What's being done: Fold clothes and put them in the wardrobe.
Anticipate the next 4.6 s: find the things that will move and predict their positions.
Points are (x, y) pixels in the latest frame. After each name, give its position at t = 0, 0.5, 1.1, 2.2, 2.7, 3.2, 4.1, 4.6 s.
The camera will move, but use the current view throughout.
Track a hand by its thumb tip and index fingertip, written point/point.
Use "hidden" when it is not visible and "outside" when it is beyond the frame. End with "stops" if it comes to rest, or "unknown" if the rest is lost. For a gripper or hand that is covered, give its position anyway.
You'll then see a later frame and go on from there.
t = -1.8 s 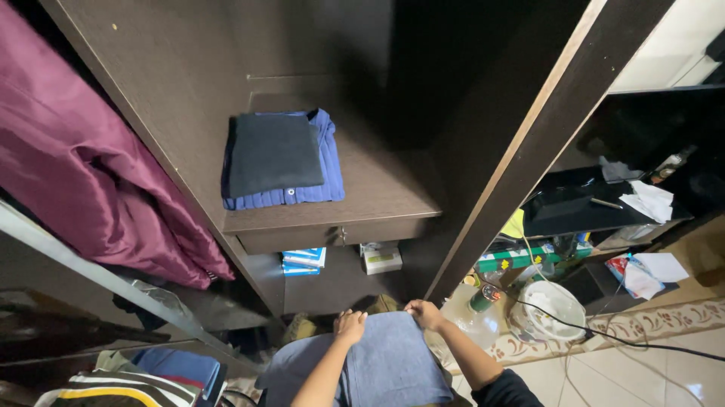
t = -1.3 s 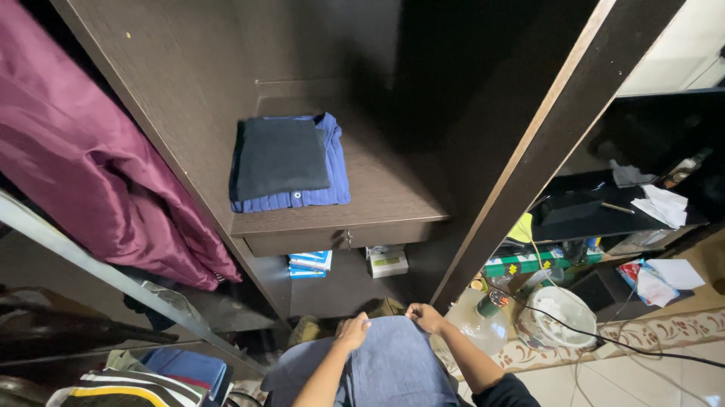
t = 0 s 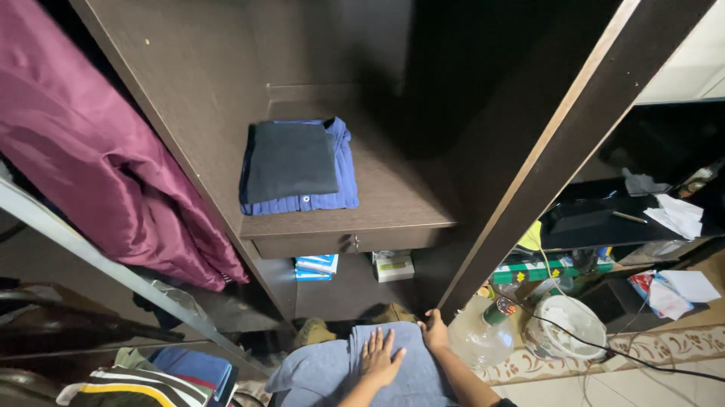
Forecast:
left hand: (406, 349)/(391, 326) (391, 344)/(384, 317) (366, 339)/(351, 327) (374, 340)/(358, 321) (407, 368)/(405, 343) (387, 354)/(378, 334) (418, 372)/(412, 345) (446, 394)/(438, 380)
right hand: (416, 318)/(427, 312) (390, 336)/(394, 321) (417, 324)/(425, 319) (416, 329)/(420, 313) (406, 343)/(406, 325) (442, 355)/(440, 339) (442, 353)/(442, 336) (408, 306)/(424, 308)

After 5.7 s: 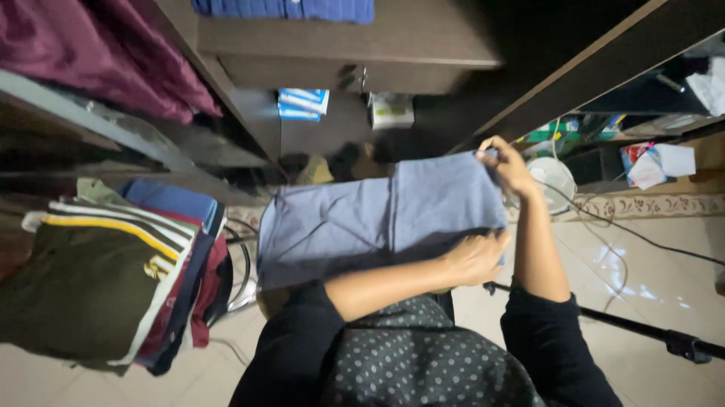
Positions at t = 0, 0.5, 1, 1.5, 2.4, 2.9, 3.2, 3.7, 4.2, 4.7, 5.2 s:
light blue polo shirt: (383, 220) (408, 208) (361, 199) (336, 206) (343, 203) (349, 193) (349, 199) (351, 198) stops
left hand: (498, 263)/(500, 237) (518, 262)/(523, 237) (432, 237)/(428, 225) (294, 238)/(286, 224) (302, 215)/(275, 213) (308, 214)/(299, 208) (317, 226)/(294, 217) (329, 255)/(335, 239) (323, 259)/(325, 249) (356, 212)/(345, 186) (319, 195)/(299, 174)
right hand: (475, 155)/(481, 153) (508, 141)/(503, 141) (432, 135)/(417, 121) (300, 161)/(302, 148) (392, 182)/(404, 170) (391, 190)/(403, 152) (391, 194)/(397, 171) (417, 245)/(417, 229) (425, 250)/(419, 242) (365, 211)/(363, 186) (408, 184)/(404, 175)

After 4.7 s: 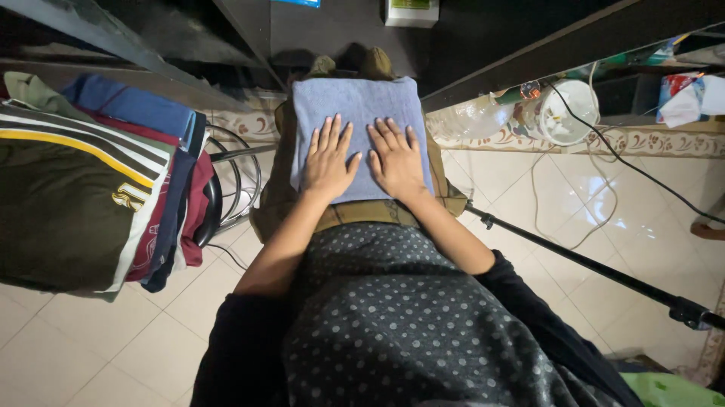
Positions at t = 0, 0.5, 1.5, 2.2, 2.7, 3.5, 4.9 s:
left hand: (360, 154)/(349, 123) (319, 132)/(296, 104) (351, 114)/(332, 81) (320, 116)/(306, 85) (314, 130)/(296, 100) (310, 126)/(292, 118) (310, 117)/(307, 110)
right hand: (372, 154)/(371, 125) (423, 126)/(419, 114) (400, 78)/(409, 72) (402, 113)/(413, 80) (405, 129)/(403, 106) (326, 197)/(316, 144) (415, 97)/(416, 88)

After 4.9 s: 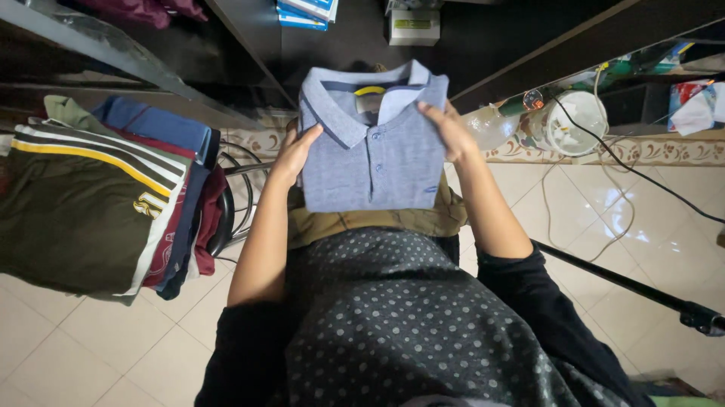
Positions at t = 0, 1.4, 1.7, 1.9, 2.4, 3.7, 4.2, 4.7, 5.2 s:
light blue polo shirt: (372, 141) (365, 146) (364, 146) (365, 148) (368, 151) (367, 158) (364, 162) (362, 106) (326, 39)
left hand: (319, 126)/(316, 119) (364, 133)/(351, 108) (377, 122)/(363, 98) (375, 125)/(381, 103) (376, 131)/(373, 103) (317, 157)/(300, 155) (320, 162)/(306, 149) (290, 143)/(262, 99) (259, 86)/(197, 14)
right hand: (420, 105)/(421, 96) (403, 122)/(401, 102) (394, 118)/(388, 101) (401, 123)/(398, 115) (381, 126)/(386, 100) (411, 162)/(426, 165) (408, 167)/(412, 157) (431, 142)/(434, 112) (414, 87)/(416, 48)

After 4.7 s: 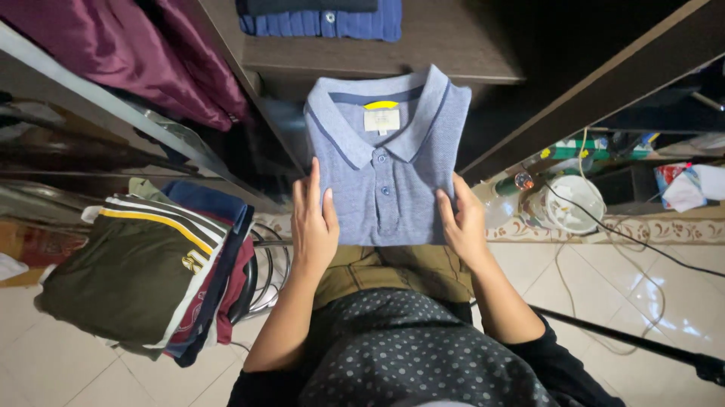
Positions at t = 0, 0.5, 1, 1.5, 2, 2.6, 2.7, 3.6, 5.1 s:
light blue polo shirt: (384, 164) (363, 116) (340, 41) outside outside outside outside outside outside
left hand: (329, 191)/(312, 159) (315, 144)/(284, 100) (288, 68)/(252, 15) outside outside outside outside outside (207, 115)/(169, 82)
right hand: (439, 191)/(439, 169) (422, 145)/(421, 119) (399, 71)/(400, 35) outside outside outside outside outside (256, 86)/(241, 54)

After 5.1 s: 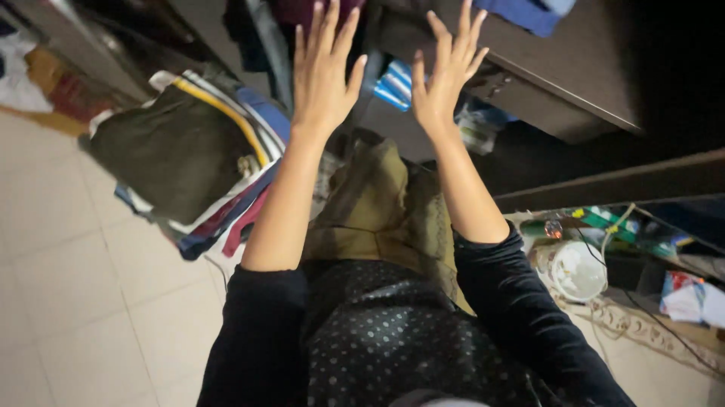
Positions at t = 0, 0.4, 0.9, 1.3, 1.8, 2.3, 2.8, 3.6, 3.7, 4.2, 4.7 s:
olive shorts with yellow and white stripes: (181, 147) (181, 147) (181, 147) (178, 189) (178, 180) (190, 157) (300, 138) (435, 149) (432, 145) (448, 185) (438, 199)
left hand: (363, 56)/(352, 7) (194, 153)/(162, 126) (210, 227)/(144, 201) (204, 243)/(154, 208) (187, 223)/(155, 198) (174, 184)/(162, 167) (271, 155)/(202, 103) (401, 151)/(401, 128) (405, 144)/(406, 124) (453, 198)/(452, 152) (411, 156)/(414, 150)
right hand: (420, 52)/(432, 14) (277, 127)/(268, 91) (229, 230)/(189, 182) (232, 223)/(197, 186) (217, 198)/(197, 170) (214, 181)/(191, 125) (314, 135)/(319, 102) (464, 143)/(500, 112) (454, 155)/(498, 117) (467, 196)/(489, 162) (506, 204)/(512, 182)

